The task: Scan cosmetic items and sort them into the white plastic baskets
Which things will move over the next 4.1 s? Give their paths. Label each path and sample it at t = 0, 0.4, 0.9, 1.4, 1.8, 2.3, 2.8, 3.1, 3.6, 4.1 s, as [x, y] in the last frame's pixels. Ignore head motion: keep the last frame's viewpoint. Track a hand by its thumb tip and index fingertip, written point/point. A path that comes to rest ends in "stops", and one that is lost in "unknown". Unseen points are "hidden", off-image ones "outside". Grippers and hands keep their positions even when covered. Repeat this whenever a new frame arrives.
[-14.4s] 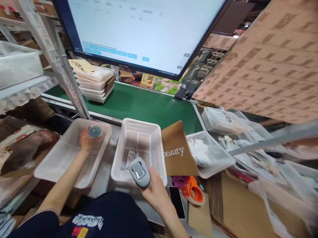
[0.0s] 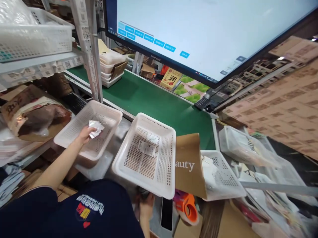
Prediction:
bunch of small white sachets: [95, 128] [137, 151] [140, 157] [137, 153] [136, 151] [137, 149] [138, 151] [132, 147] [131, 148] [134, 148]
left hand: [97, 130]/[100, 128] [140, 155]/[142, 146] [142, 159]/[143, 153] [139, 155]/[136, 147] [138, 153]/[134, 145] [141, 152]/[136, 143] [139, 151]/[135, 143] [138, 148]/[134, 144] [136, 144]/[134, 143] [139, 149]/[135, 144]
right hand: [142, 193]/[144, 191] [171, 200]/[171, 198] [143, 160]/[144, 162] [144, 158]/[144, 159] [150, 158]/[149, 155] [140, 155]/[140, 158] [152, 159]/[149, 155] [157, 160]/[156, 152] [148, 157]/[145, 158] [150, 161]/[147, 154]

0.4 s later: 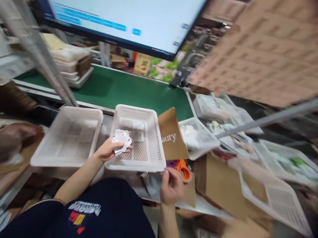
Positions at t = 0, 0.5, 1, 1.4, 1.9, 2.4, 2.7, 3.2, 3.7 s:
left hand: [125, 143]/[126, 135] [128, 147]/[129, 142] [125, 144]/[122, 138] [123, 143]/[119, 137] [125, 141]/[121, 134] [124, 140]/[119, 135] [123, 138]/[119, 136] [119, 135]/[118, 135] [124, 139]/[120, 136]
right hand: [162, 171]/[163, 170] [130, 147]/[132, 148] [130, 145]/[131, 147] [136, 143]/[135, 142] [127, 144]/[128, 147] [138, 143]/[135, 141] [144, 143]/[141, 136] [134, 144]/[132, 145] [137, 146]/[133, 141]

